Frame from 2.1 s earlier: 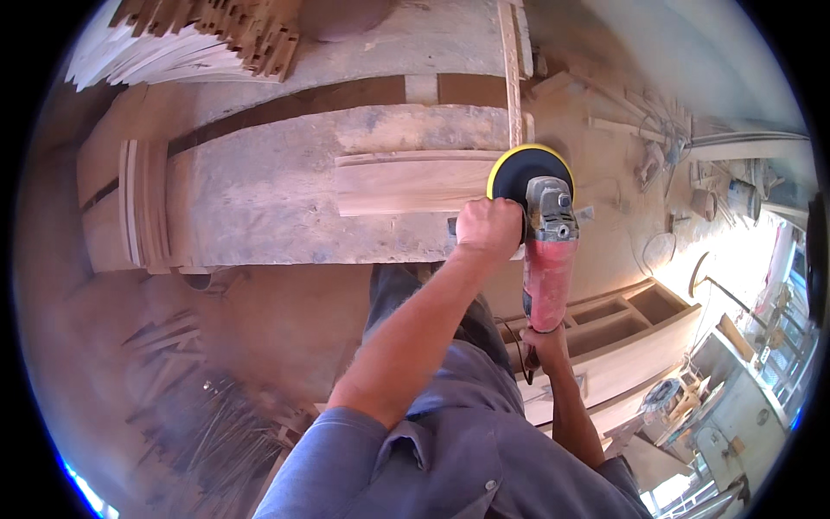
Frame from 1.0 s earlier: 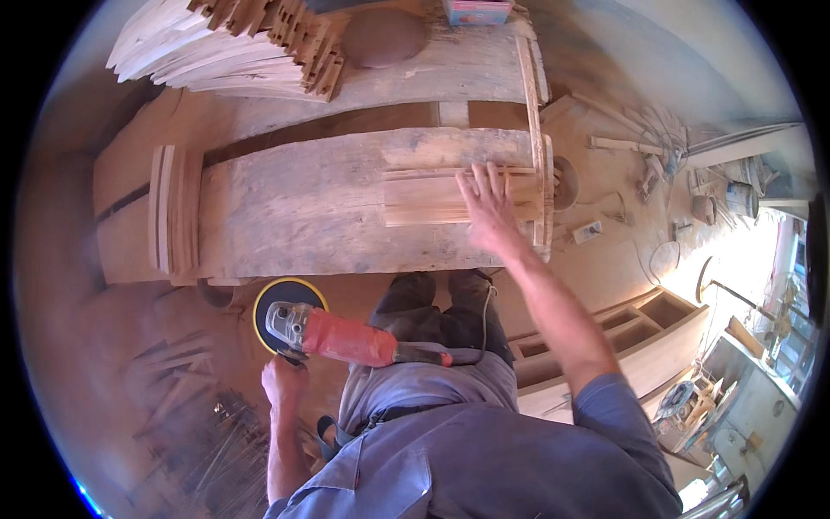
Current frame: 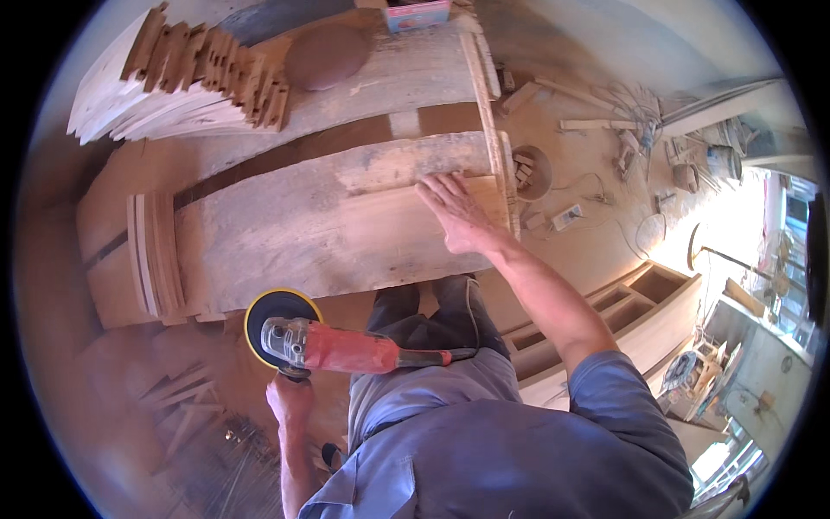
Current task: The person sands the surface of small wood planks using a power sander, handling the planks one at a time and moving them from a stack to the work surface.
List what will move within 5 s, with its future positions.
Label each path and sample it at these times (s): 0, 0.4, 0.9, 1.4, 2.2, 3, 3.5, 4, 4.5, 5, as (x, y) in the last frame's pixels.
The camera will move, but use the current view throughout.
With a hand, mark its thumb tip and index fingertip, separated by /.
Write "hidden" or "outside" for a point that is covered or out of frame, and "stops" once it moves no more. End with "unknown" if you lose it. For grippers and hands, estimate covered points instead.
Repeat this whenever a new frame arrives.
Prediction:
red power sander with yellow-rimmed disc: (327, 346) (344, 301) (489, 243) (416, 245) (449, 237) (501, 251) (436, 265) (509, 272) (519, 256) (494, 241)
left hand: (302, 378)/(298, 374) (318, 331)/(307, 329) (440, 263)/(437, 258) (376, 264)/(371, 262) (399, 259)/(397, 256) (456, 253)/(452, 249) (409, 276)/(395, 271) (466, 275)/(459, 268) (475, 252)/(471, 247) (454, 229)/(449, 231)
right hand: (450, 223)/(422, 184) (427, 354)/(419, 316) (518, 326)/(519, 324) (470, 315)/(473, 308) (481, 328)/(486, 329) (507, 338)/(514, 337) (480, 340)/(484, 335) (507, 357)/(510, 352) (513, 342)/(516, 333) (497, 331)/(503, 328)

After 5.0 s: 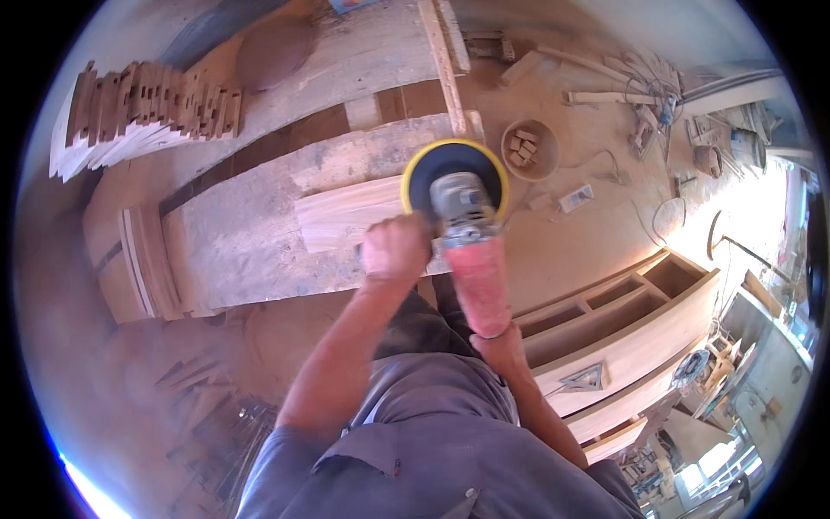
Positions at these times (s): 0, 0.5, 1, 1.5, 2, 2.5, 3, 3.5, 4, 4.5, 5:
red power sander with yellow-rimmed disc: (469, 239) (440, 233) (431, 226) (443, 221) (459, 237) (381, 226) (379, 250) (454, 246) (513, 249) (405, 262) (467, 268)
left hand: (417, 229)/(412, 231) (382, 233)/(377, 232) (374, 229)/(371, 230) (379, 222)/(379, 220) (395, 239)/(396, 239) (326, 244)/(326, 243) (329, 262)/(327, 262) (394, 249)/(393, 249) (460, 241)/(460, 241) (357, 273)/(353, 270) (411, 268)/(411, 266)
right hand: (475, 336)/(483, 332) (456, 330)/(467, 323) (449, 327)/(458, 323) (456, 326)/(462, 328) (468, 339)/(475, 340) (429, 320)/(436, 324) (426, 334)/(437, 325) (473, 341)/(483, 338) (500, 348)/(505, 351) (440, 352)/(449, 340) (466, 362)/(475, 358)

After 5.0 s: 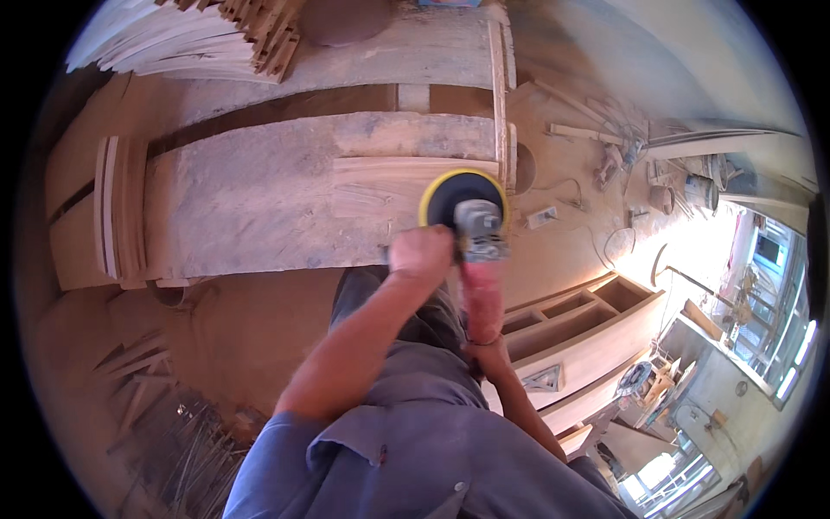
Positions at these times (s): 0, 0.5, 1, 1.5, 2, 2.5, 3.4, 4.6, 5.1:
red power sander with yellow-rimmed disc: (479, 256) (420, 262) (487, 275) (512, 264) (493, 257) (481, 264) (512, 248) (284, 294) (305, 366)
left hand: (436, 248)/(433, 247) (391, 269)/(383, 257) (448, 267)/(444, 264) (473, 258)/(469, 249) (449, 255)/(446, 247) (442, 258)/(439, 255) (474, 233)/(471, 232) (263, 329)/(257, 332) (311, 414)/(311, 415)
right hand: (465, 347)/(471, 345) (447, 344)/(451, 337) (474, 354)/(477, 352) (489, 346)/(491, 346) (482, 341)/(486, 338) (476, 346)/(482, 345) (492, 332)/(496, 337) (384, 328)/(376, 302) (461, 208)/(442, 156)

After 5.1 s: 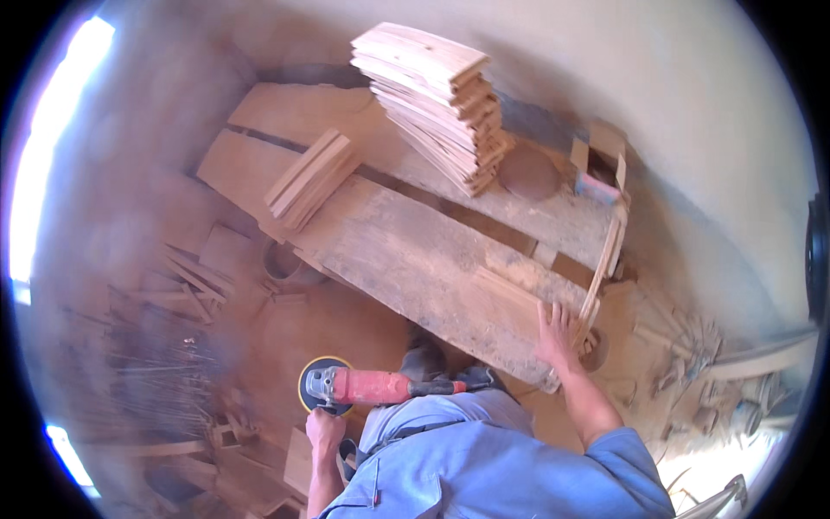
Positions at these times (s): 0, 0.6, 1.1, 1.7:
red power sander with yellow-rimmed disc: (358, 385) (333, 357) (316, 351) (317, 357)
small light wood plank: (524, 309) (403, 50) (420, 50) (422, 49)
left hand: (332, 418)/(330, 420) (307, 386)/(306, 388) (296, 376)/(297, 378) (300, 385)/(302, 386)
right hand: (537, 347)/(544, 303) (454, 96)/(457, 54) (445, 75)/(448, 38) (341, 179)/(314, 164)

